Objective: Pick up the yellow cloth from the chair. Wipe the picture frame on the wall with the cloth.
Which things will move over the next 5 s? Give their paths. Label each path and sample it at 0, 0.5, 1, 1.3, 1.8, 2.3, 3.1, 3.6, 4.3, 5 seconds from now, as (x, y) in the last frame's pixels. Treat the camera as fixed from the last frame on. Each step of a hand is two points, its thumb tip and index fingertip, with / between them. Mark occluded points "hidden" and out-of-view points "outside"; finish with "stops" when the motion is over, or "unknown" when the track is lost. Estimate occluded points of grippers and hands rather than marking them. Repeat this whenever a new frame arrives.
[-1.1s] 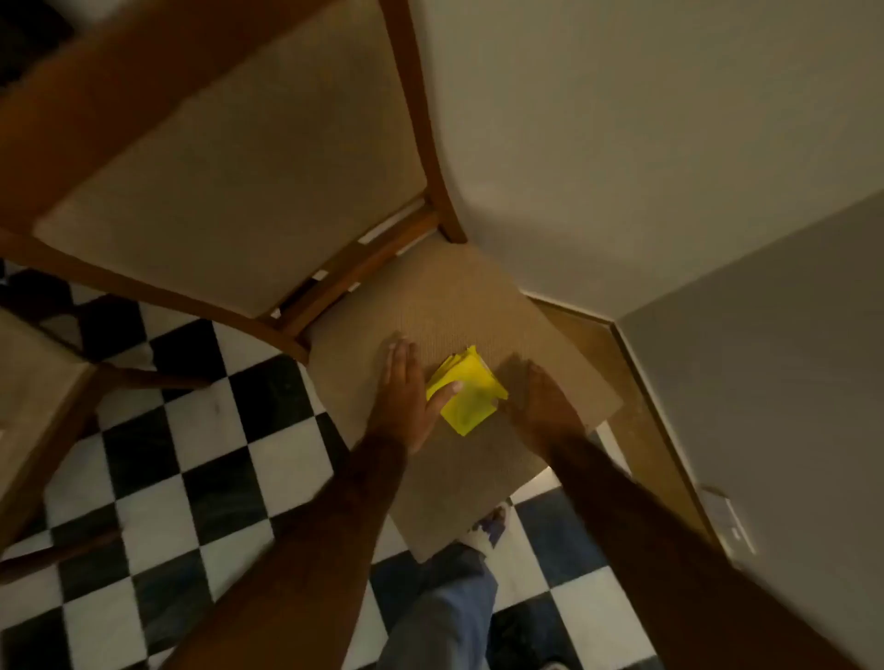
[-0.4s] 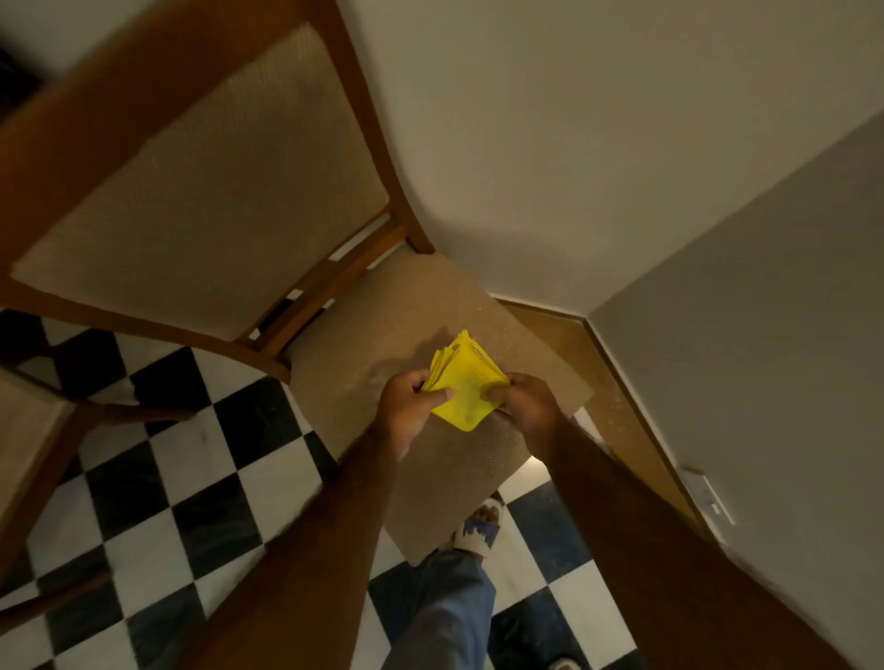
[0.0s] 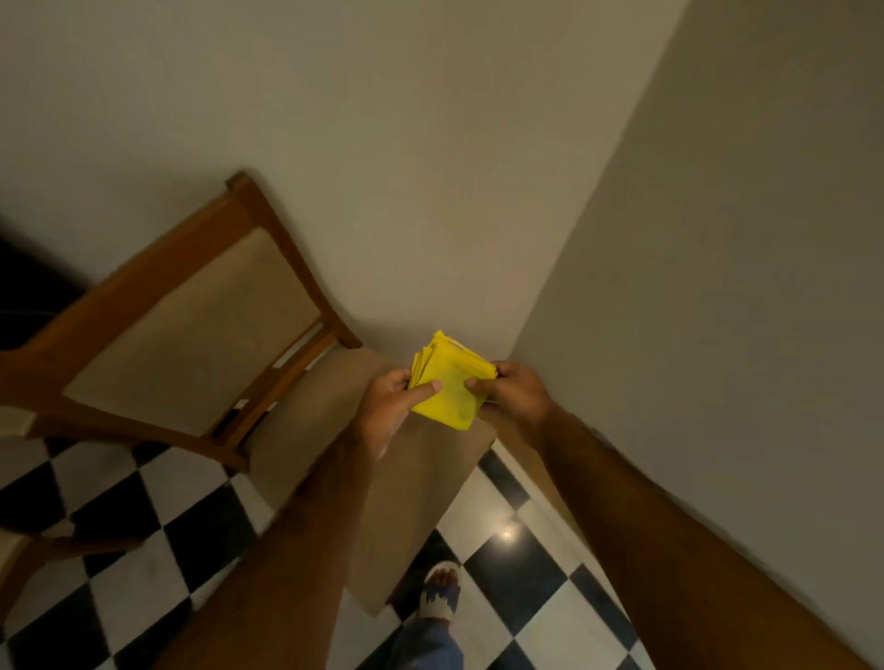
folded yellow cloth: (450, 380) (771, 219) hidden hidden hidden hidden hidden hidden hidden hidden
left hand: (442, 387)/(440, 379) (733, 226)/(721, 212) unknown
right hand: (475, 386)/(474, 375) (847, 234)/(827, 217) unknown

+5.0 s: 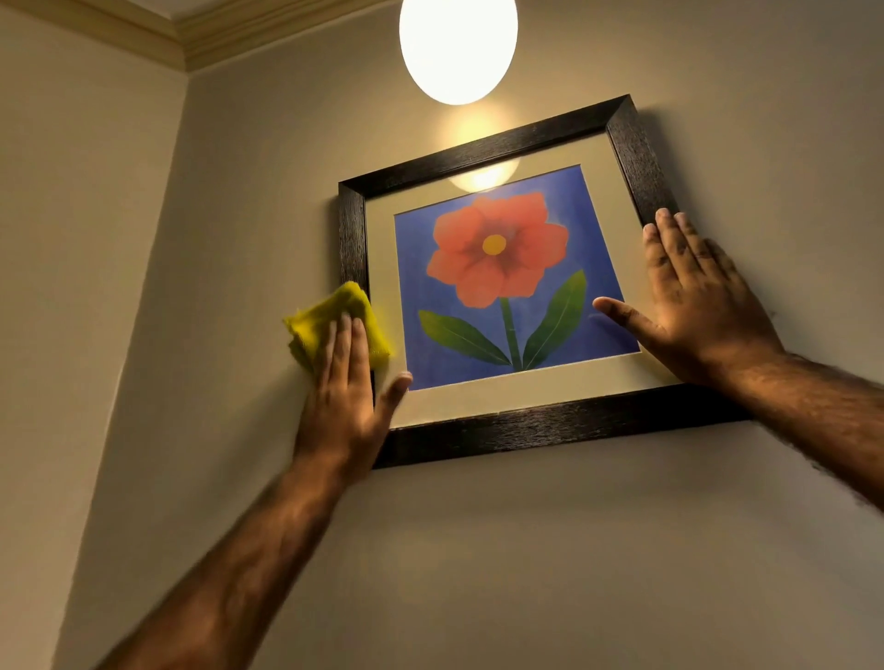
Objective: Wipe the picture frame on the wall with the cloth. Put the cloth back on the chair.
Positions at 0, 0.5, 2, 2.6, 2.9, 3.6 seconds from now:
folded yellow cloth: (337, 330) (349, 378) (79, 552) outside hidden hidden
left hand: (402, 384)/(356, 328) (343, 359)/(352, 347) (43, 553)/(40, 555) outside unknown
right hand: (605, 298)/(660, 222) (606, 295)/(659, 221) (109, 551)/(116, 541) outside unknown

